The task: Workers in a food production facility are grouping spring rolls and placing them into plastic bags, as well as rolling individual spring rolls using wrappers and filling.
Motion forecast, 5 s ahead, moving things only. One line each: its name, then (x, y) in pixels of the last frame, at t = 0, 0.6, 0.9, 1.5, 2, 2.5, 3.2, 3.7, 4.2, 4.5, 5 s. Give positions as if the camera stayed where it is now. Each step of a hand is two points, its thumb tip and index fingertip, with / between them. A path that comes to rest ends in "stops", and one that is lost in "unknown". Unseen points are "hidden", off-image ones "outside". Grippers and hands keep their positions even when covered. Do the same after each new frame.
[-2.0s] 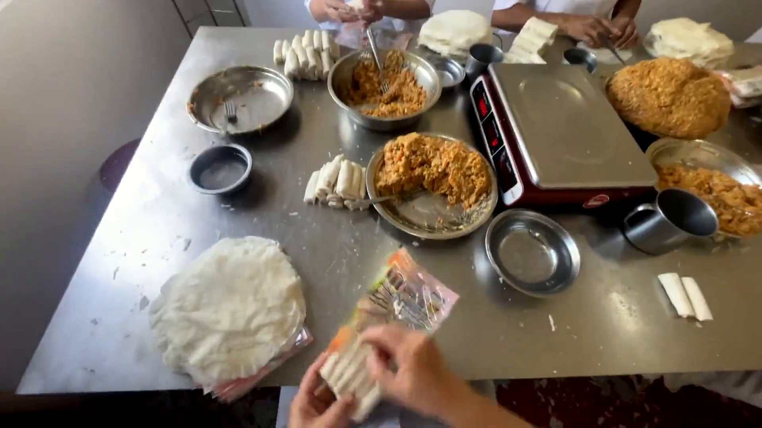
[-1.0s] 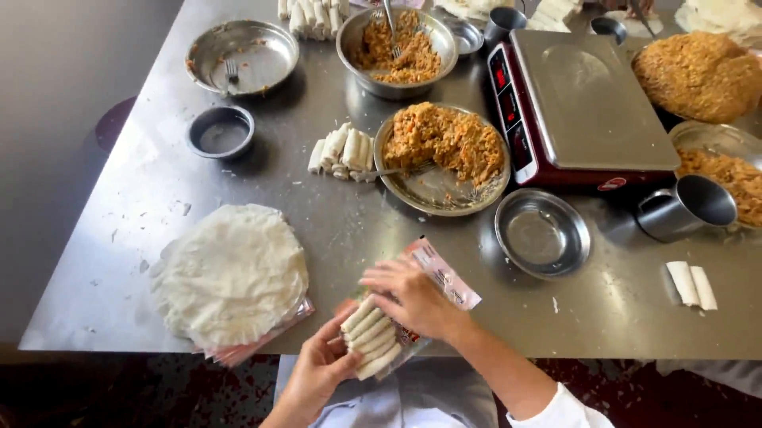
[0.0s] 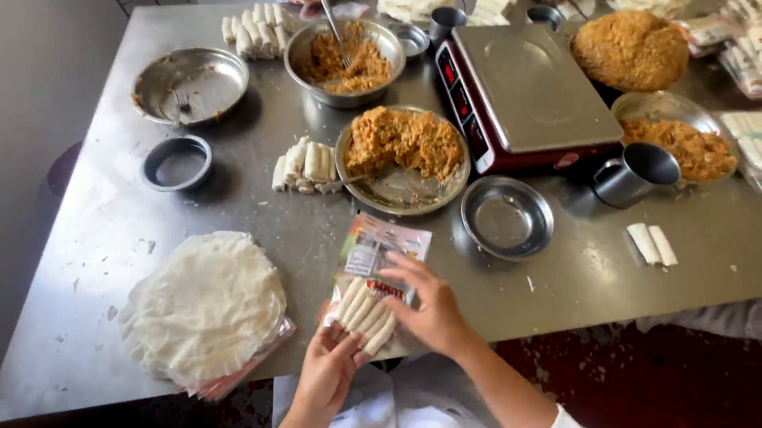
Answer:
printed plastic bag: (379, 267) (380, 271) (381, 272) (393, 277) (425, 285) (372, 269) (380, 279) (384, 266) (380, 273) (386, 270) (381, 287)
bunch of spring rolls: (363, 313) (361, 311) (370, 311) (375, 288) (374, 282) (372, 275) (378, 284) (384, 271) stops
left hand: (357, 327)/(351, 305) (359, 335)/(350, 311) (362, 332)/(356, 306) (370, 304)/(361, 270) (394, 343)/(385, 344) (364, 318)/(361, 305) (353, 327)/(352, 294) (364, 382)/(373, 371) (369, 336)/(372, 311) (364, 324)/(372, 292) (363, 323)/(367, 302)
right hand: (382, 302)/(378, 276) (380, 351)/(396, 343) (394, 342)/(399, 340) (377, 349)/(373, 345) (349, 323)/(355, 324) (355, 344)/(358, 322) (386, 283)/(384, 263) (336, 362)/(325, 329) (350, 363)/(345, 335) (345, 342)/(340, 323) (355, 287)/(346, 267)

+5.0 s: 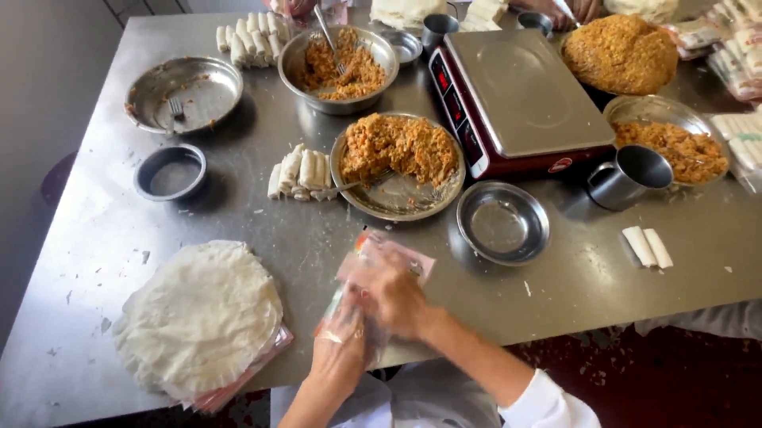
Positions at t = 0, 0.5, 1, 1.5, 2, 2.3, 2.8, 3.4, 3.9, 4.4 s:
bunch of spring rolls: (385, 274) (384, 273) (388, 269) (390, 264) (392, 257) (392, 257) (392, 257) (392, 257) hidden hidden
bunch of spring rolls: (301, 166) (301, 166) (301, 166) (301, 166) (301, 166) (296, 158) (295, 152) (280, 141) (319, 229) (336, 204)
left hand: (359, 327)/(362, 306) (371, 324)/(370, 322) (367, 330)/(361, 333) (353, 352)/(379, 329) (263, 195)/(273, 160) (278, 176)/(297, 138) (270, 178)/(294, 144) (267, 152)/(278, 137) (293, 224)/(325, 211) (330, 216)/(311, 192)
right hand: (348, 292)/(340, 272) (354, 381)/(334, 341) (356, 392)/(329, 351) (361, 263)/(357, 248) (293, 239)/(289, 241) (295, 253)/(295, 257) (300, 246)/(298, 246) (304, 242)/(301, 240) (317, 235)/(305, 202) (342, 205)/(333, 193)

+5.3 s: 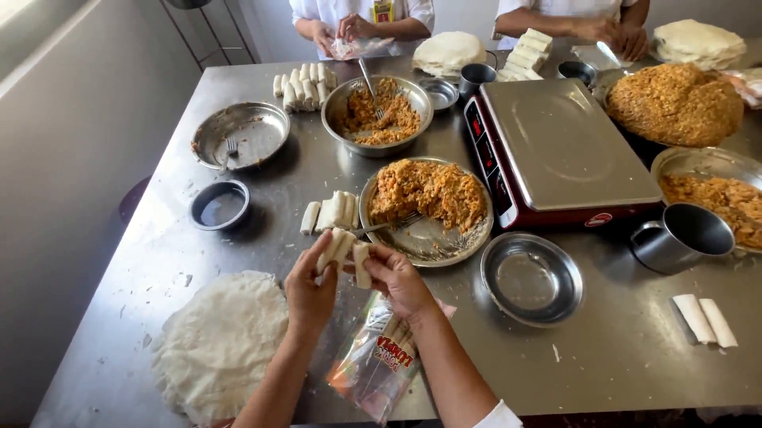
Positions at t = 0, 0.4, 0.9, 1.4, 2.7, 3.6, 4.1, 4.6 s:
bunch of spring rolls: (345, 253) (352, 258) (352, 256) (386, 261) (395, 256) (389, 258) stops
small bunch of spring rolls: (324, 214) (324, 214) (324, 214) (324, 214) (322, 191) (344, 220) (357, 244) (355, 247)
left hand: (331, 266)/(322, 232) (347, 273)/(335, 243) (354, 275)/(334, 235) (343, 247)/(344, 232) (323, 204)/(315, 183) (346, 240)/(334, 204) (353, 261)/(344, 225) (349, 253)/(346, 222)
right hand: (364, 261)/(356, 245) (368, 255)/(366, 242) (357, 262)/(365, 243) (374, 245)/(373, 232) (382, 241)/(386, 225) (371, 237)/(374, 244) (363, 241)/(372, 262) (371, 251)/(373, 239)

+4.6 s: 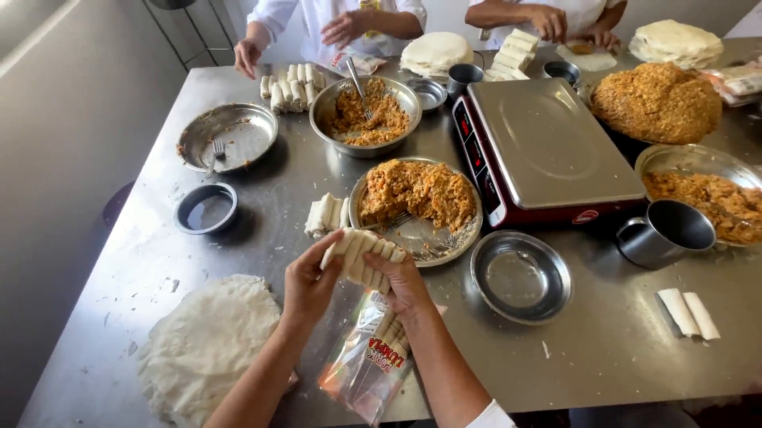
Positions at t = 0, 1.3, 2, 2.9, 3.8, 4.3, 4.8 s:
bunch of spring rolls: (376, 263) (372, 267) (347, 293) (322, 423) (348, 406) (351, 378) (362, 379)
left hand: (340, 256)/(336, 225) (342, 266)/(330, 233) (365, 328)/(329, 242) outside/(301, 398) outside/(317, 393) (346, 406)/(333, 378) (352, 402)/(340, 392)
right hand: (362, 253)/(364, 241) (351, 261)/(356, 226) (338, 284)/(336, 247) (363, 417)/outside (405, 349)/(394, 337) (410, 351)/(397, 337) (411, 352)/(396, 339)

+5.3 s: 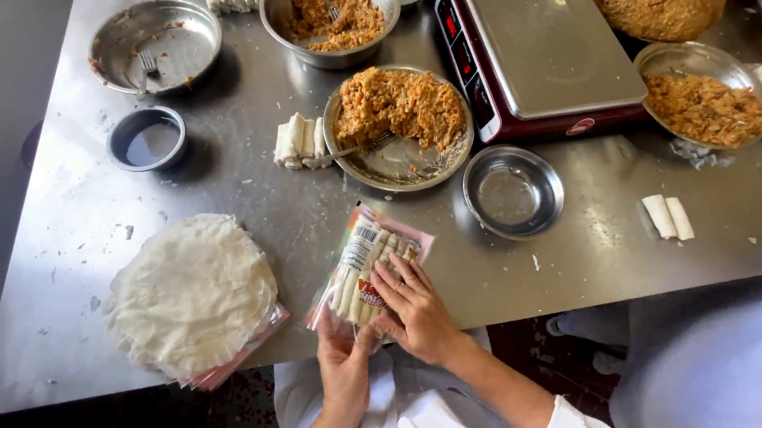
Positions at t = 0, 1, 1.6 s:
printed plastic bag: (371, 273) (535, 126) (538, 70)
bunch of spring rolls: (360, 297) hidden (536, 82)
left hand: (366, 327)/(333, 294) (345, 304)/(351, 298) (348, 307)/(354, 300)
right hand: (375, 316)/(371, 274) (575, 39)/(545, 47) (519, 113)/(604, 45)

